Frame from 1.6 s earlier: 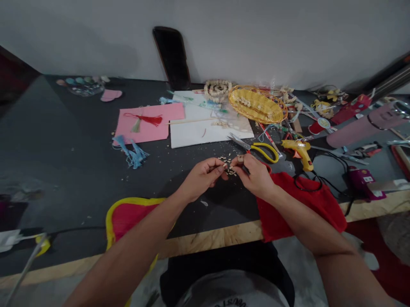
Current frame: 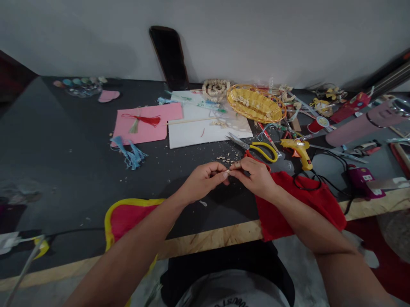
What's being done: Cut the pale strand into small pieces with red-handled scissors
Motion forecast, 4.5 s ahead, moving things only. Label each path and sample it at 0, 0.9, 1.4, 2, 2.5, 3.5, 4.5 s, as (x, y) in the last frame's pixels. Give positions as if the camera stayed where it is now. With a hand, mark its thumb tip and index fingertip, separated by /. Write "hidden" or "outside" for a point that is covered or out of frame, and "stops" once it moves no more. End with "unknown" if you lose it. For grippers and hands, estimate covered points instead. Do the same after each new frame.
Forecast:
red and yellow handled scissors: (253, 149) (253, 149) (253, 149) (253, 149) (253, 149) (253, 145) (230, 169)
short pale strand: (227, 172) (226, 174) (227, 173) (228, 174) (222, 167) (208, 152) (213, 161)
left hand: (230, 173)/(227, 178) (229, 177)/(228, 178) (229, 174)/(226, 177) (229, 175)/(226, 177) (224, 168)/(221, 171) (213, 153)/(210, 157) (220, 162)/(214, 162)
right hand: (230, 172)/(230, 172) (230, 175)/(228, 175) (231, 174)/(228, 174) (231, 175)/(229, 174) (235, 168)/(230, 167) (246, 160)/(256, 131) (226, 188)/(225, 158)

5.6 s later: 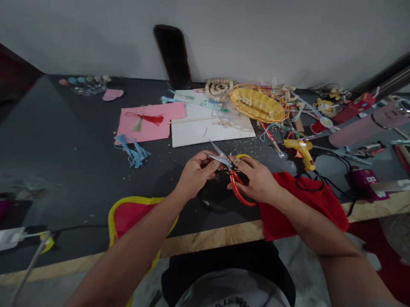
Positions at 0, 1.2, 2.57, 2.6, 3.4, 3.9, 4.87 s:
short pale strand: (215, 159) (213, 169) (219, 165) (219, 165) (218, 168) (219, 166) (217, 169)
left hand: (223, 161)/(219, 161) (223, 173)/(214, 174) (224, 165)/(221, 168) (224, 165)/(220, 167) (225, 168)/(220, 171) stops
right hand: (228, 186)/(228, 158) (229, 195)/(224, 162) (230, 187)/(228, 159) (230, 187)/(229, 159) (230, 190)/(228, 159) stops

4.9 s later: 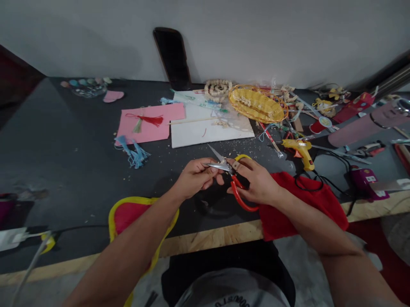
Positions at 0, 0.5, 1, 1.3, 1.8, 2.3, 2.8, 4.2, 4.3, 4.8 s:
red and yellow handled scissors: (234, 171) (235, 173) (234, 172) (234, 172) (234, 171) (234, 172) (235, 174) (240, 165) (241, 164) (246, 157)
short pale strand: (216, 169) (218, 166) (213, 172) (215, 172) (214, 169) (218, 168) (218, 168) (221, 162) (217, 158) (201, 148)
left hand: (223, 169)/(220, 173) (222, 166)/(222, 170) (223, 173)/(218, 178) (225, 172)/(220, 177) (224, 171)/(219, 174) (225, 170)/(224, 172) (224, 169)/(226, 170) (219, 163)/(223, 163) (214, 159)/(219, 161) (204, 149)/(208, 150)
right hand: (228, 191)/(226, 161) (230, 193)/(234, 182) (229, 195)/(225, 162) (229, 195)/(224, 163) (228, 192)/(226, 160) (228, 192)/(225, 164) (230, 195)/(229, 179) (240, 176)/(235, 157) (242, 175)/(237, 155) (241, 170)/(241, 150)

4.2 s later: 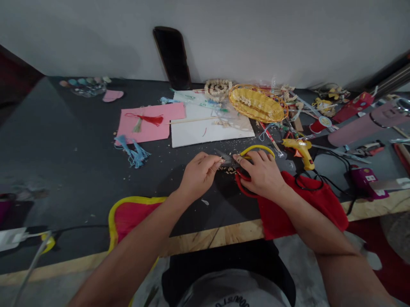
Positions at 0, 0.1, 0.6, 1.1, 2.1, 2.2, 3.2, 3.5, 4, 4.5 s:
red and yellow handled scissors: (240, 165) (241, 164) (247, 156) (251, 152) (253, 148) stops
short pale strand: (221, 161) (217, 158) (201, 147) (204, 150) (204, 149) (204, 150) (200, 147) (208, 148) (211, 152) (230, 170)
left hand: (220, 163)/(223, 163) (215, 159)/(219, 161) (205, 148)/(208, 150) (208, 152)/(210, 151) (207, 151)/(208, 151) (208, 151)/(208, 151) (206, 148)/(206, 147) (212, 153)/(210, 145) (211, 155)/(213, 152) (225, 168)/(229, 167)
right hand: (241, 176)/(235, 157) (242, 174)/(237, 155) (241, 169)/(241, 149) (247, 162)/(248, 143) (254, 156)/(253, 147) (253, 156)/(252, 147) (245, 161)/(240, 162) (239, 170)/(237, 169) (244, 166)/(234, 163) (232, 172)/(233, 168)

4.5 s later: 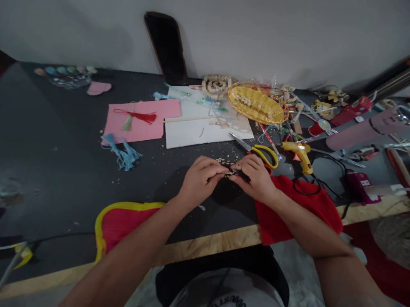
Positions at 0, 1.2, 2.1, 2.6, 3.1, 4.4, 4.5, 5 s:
short pale strand: (228, 174) (228, 171) (230, 169) (230, 176) (211, 162) (213, 165) stops
left hand: (223, 172)/(228, 171) (210, 161)/(197, 176) (200, 156)/(199, 160) (224, 179)/(230, 175) (207, 166)/(208, 165) (210, 170)/(213, 166) (210, 170)/(215, 162) (211, 170)/(215, 162)
right hand: (231, 177)/(231, 172) (238, 172)/(238, 173) (240, 168)/(241, 171) (234, 178)/(233, 180) (251, 159)/(253, 146) (238, 173)/(237, 176) (238, 175)/(236, 176) (246, 167)/(235, 168)

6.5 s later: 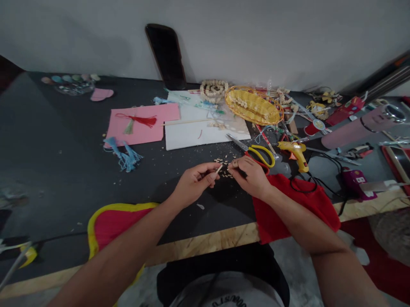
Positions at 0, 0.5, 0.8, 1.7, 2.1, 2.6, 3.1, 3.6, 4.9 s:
short pale strand: (218, 170) (223, 175) (223, 177) (223, 178) (205, 161) (208, 163) (210, 164) (211, 165) (223, 175)
left hand: (218, 174)/(222, 166) (222, 178)/(227, 173) (224, 182)/(226, 179) (224, 181)/(223, 180) (206, 163)/(206, 163) (209, 165)/(210, 165) (210, 166)/(211, 166) (211, 168)/(211, 167) (226, 180)/(225, 179)
right hand: (231, 169)/(229, 172) (229, 174)/(227, 175) (228, 177)/(227, 178) (228, 178)/(227, 181) (235, 171)/(234, 173) (241, 166)/(241, 166) (237, 171)/(236, 173) (233, 174)/(233, 175) (227, 178)/(226, 178)

